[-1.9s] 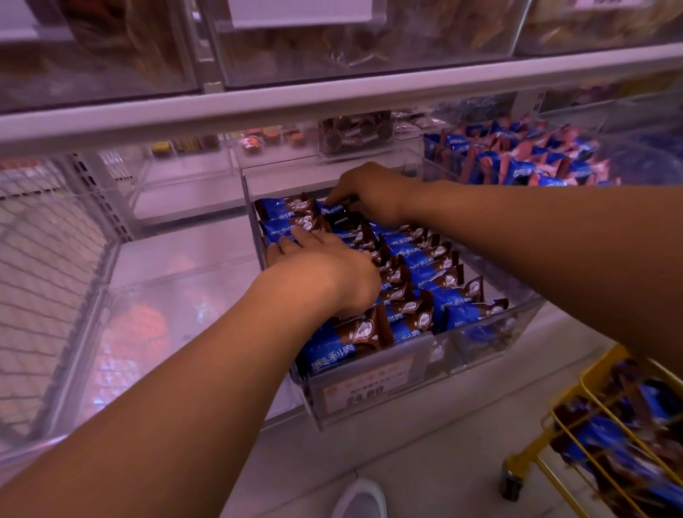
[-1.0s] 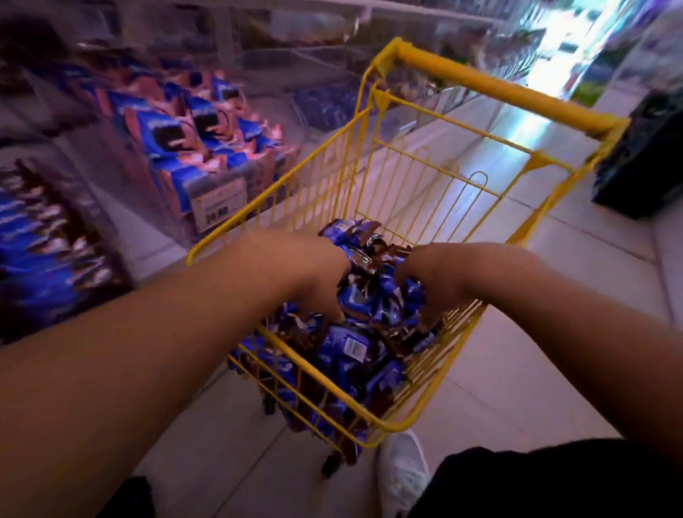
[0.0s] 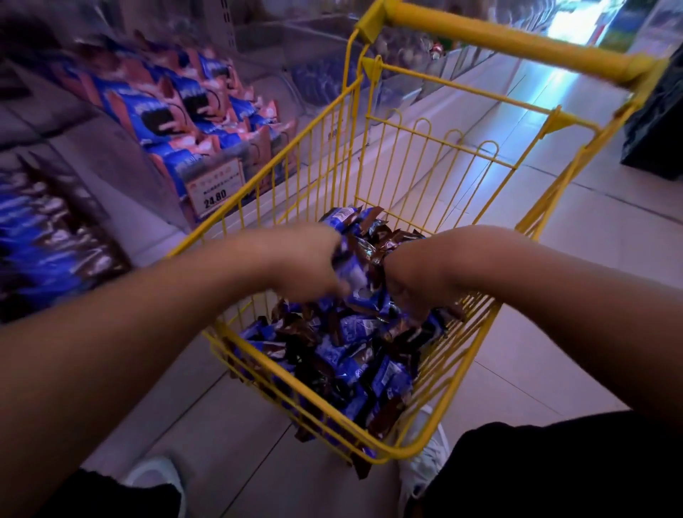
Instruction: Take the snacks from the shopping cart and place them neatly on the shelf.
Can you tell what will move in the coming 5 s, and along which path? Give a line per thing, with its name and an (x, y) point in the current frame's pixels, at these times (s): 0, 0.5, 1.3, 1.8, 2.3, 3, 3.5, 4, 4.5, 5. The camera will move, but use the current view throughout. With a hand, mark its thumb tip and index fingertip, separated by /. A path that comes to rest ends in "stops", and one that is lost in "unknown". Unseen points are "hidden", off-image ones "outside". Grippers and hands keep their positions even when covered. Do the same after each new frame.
bunch of blue and brown snack packets: (357, 272) (311, 152) (272, 128) (288, 138) (275, 159) hidden outside outside outside outside
left hand: (358, 288)/(345, 277) (293, 155)/(316, 179) (307, 138)/(299, 138) (304, 148)/(315, 149) (317, 140)/(354, 166) (17, 190)/(61, 199) outside outside outside (222, 193)/(207, 203)
right hand: (405, 323)/(402, 309) (379, 161)/(363, 180) (366, 138)/(349, 153) (377, 147)/(365, 159) (359, 176)/(338, 148) (107, 312)/(49, 215) outside outside outside (285, 221)/(305, 221)

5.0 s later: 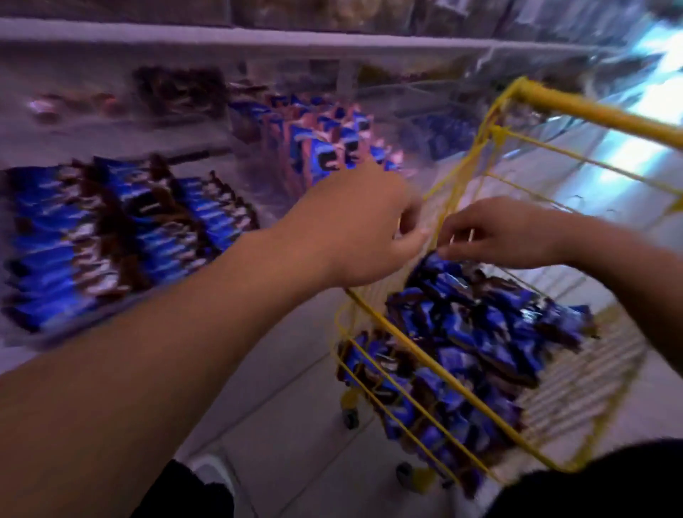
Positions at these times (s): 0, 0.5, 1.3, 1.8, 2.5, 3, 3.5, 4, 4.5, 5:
bunch of blue and brown snack packets: hidden hidden (426, 306) (456, 306) (551, 199) (514, 190) (499, 210) (497, 191) (507, 223) (330, 218)
left hand: (430, 230)/(407, 235) (451, 373)/(445, 335) (386, 413)/(397, 393) (466, 309)/(456, 312) (460, 145)/(495, 188) (473, 193)/(464, 187) (473, 181)/(471, 204) (467, 175)/(465, 198) (504, 251)/(514, 230) (336, 264)/(351, 218)
right hand: (438, 256)/(449, 259) (544, 378)/(528, 340) (418, 319)/(423, 295) (473, 314)/(467, 304) (521, 205)/(517, 188) (515, 188)/(496, 195) (514, 208)/(473, 206) (539, 181)/(501, 169) (516, 232)/(500, 196) (370, 281)/(317, 215)

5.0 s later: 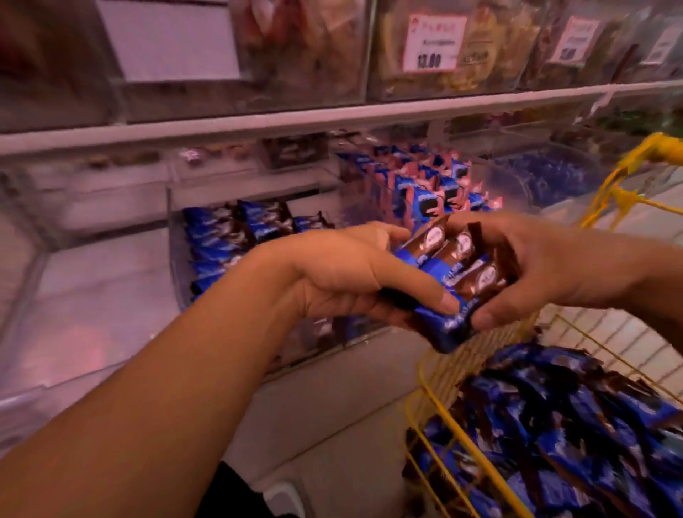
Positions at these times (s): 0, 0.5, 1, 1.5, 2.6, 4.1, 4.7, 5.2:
bunch of blue and brown snack packets: (454, 278) (276, 233) (274, 249) stops
bunch of blue and brown snack packets: hidden hidden hidden hidden hidden (545, 279) (597, 307) (610, 286)
left hand: (447, 316)/(457, 270) (253, 260)/(236, 270) (253, 276)/(244, 274) (489, 227)/(449, 244) (554, 404)/(544, 384) (518, 254)/(537, 280) (595, 271)/(604, 302) (624, 273)/(623, 286)
right hand: (479, 336)/(427, 266) (280, 261)/(275, 236) (271, 279)/(262, 223) (523, 261)/(543, 264) outside/(680, 466) (587, 267)/(560, 249) (658, 346)/(605, 254) (657, 242)/(622, 232)

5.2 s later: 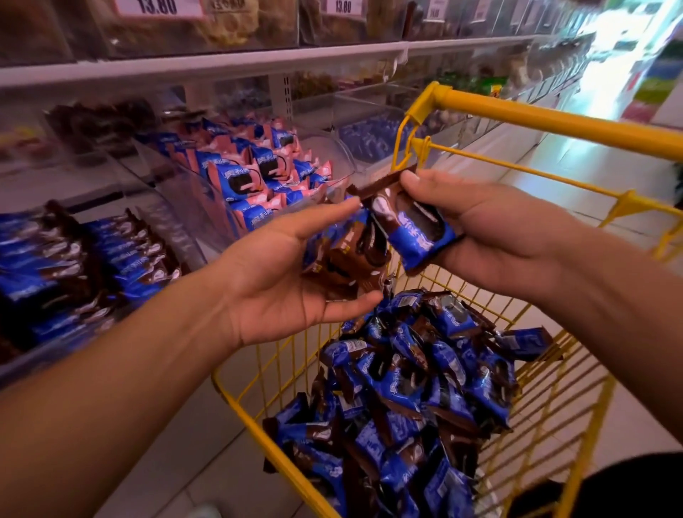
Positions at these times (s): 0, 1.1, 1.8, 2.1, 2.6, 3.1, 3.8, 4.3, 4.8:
bunch of blue and brown snack packets: (379, 233) (346, 212) (374, 216) (368, 230) (92, 270) (65, 299) (82, 288) hidden hidden
left hand: (366, 219)/(387, 231) (367, 221)/(364, 197) (350, 196)/(377, 203) (275, 160)/(283, 158) (44, 275)/outside (46, 277)/(28, 241) (71, 285)/(54, 265) (439, 396)/(436, 334) (391, 365)/(417, 348)
right hand: (397, 183)/(379, 178) (390, 209)/(373, 234) (405, 198)/(348, 224) (367, 230)/(341, 235) (68, 292)/(78, 263) (31, 334)/(11, 268) (109, 290)/(57, 230) (530, 350)/(530, 321) (515, 353)/(516, 349)

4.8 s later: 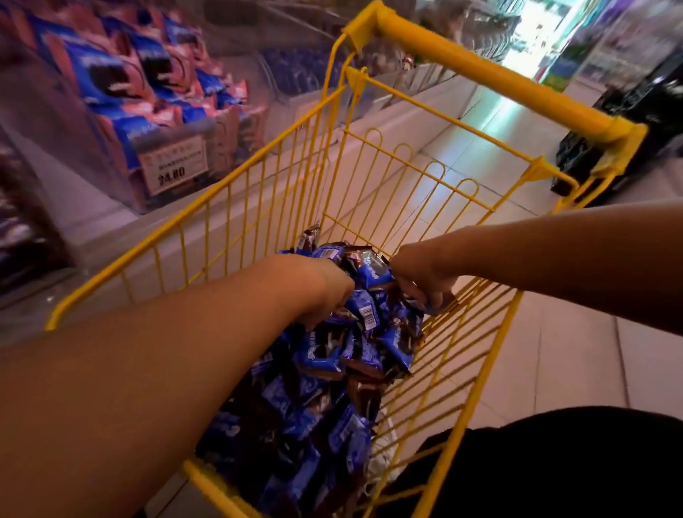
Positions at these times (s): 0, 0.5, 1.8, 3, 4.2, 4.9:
blue and brown snack packets: hidden (302, 242) (128, 165) (146, 159) outside outside
blue and brown snack packets: (427, 299) (365, 299) (259, 216) (254, 213) outside outside
left hand: (304, 317)/(333, 300) (304, 248)/(284, 244) (160, 149)/(196, 150) (151, 117)/(186, 134) outside outside
right hand: (422, 304)/(423, 301) (385, 320)/(327, 293) (266, 253)/(215, 155) (225, 237)/(202, 186) outside outside

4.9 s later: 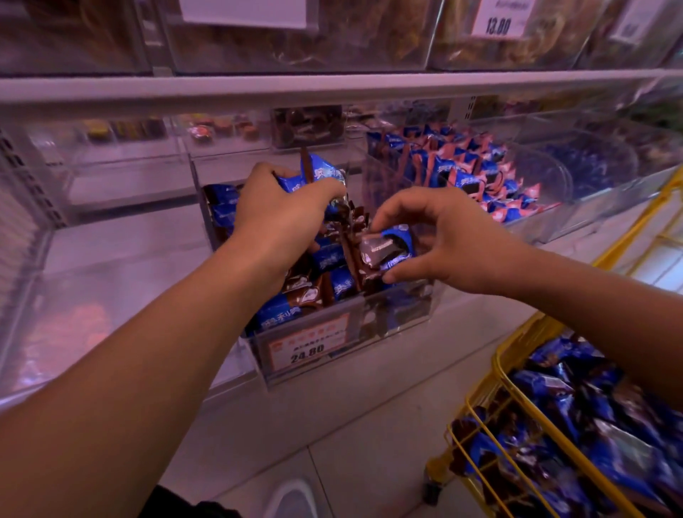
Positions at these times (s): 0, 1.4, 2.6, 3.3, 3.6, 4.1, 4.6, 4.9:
blue and brown snack packets: (318, 179) (315, 180) (363, 198) (331, 185) (332, 188) hidden hidden hidden
blue and brown snack packets: (384, 253) (374, 270) (356, 285) (356, 285) (356, 285) hidden hidden hidden
left hand: (341, 179)/(308, 175) (331, 175)/(300, 172) (368, 233)/(354, 186) (349, 229)/(311, 208) (348, 229)/(309, 209) (444, 185)/(421, 204) (574, 437)/(555, 392) (542, 397)/(548, 377)
right hand: (385, 282)/(371, 233) (380, 267)/(343, 254) (376, 227)/(352, 193) (338, 195)/(321, 169) (342, 194)/(320, 165) (468, 199)/(471, 175) outside/(607, 414) (652, 494)/(601, 440)

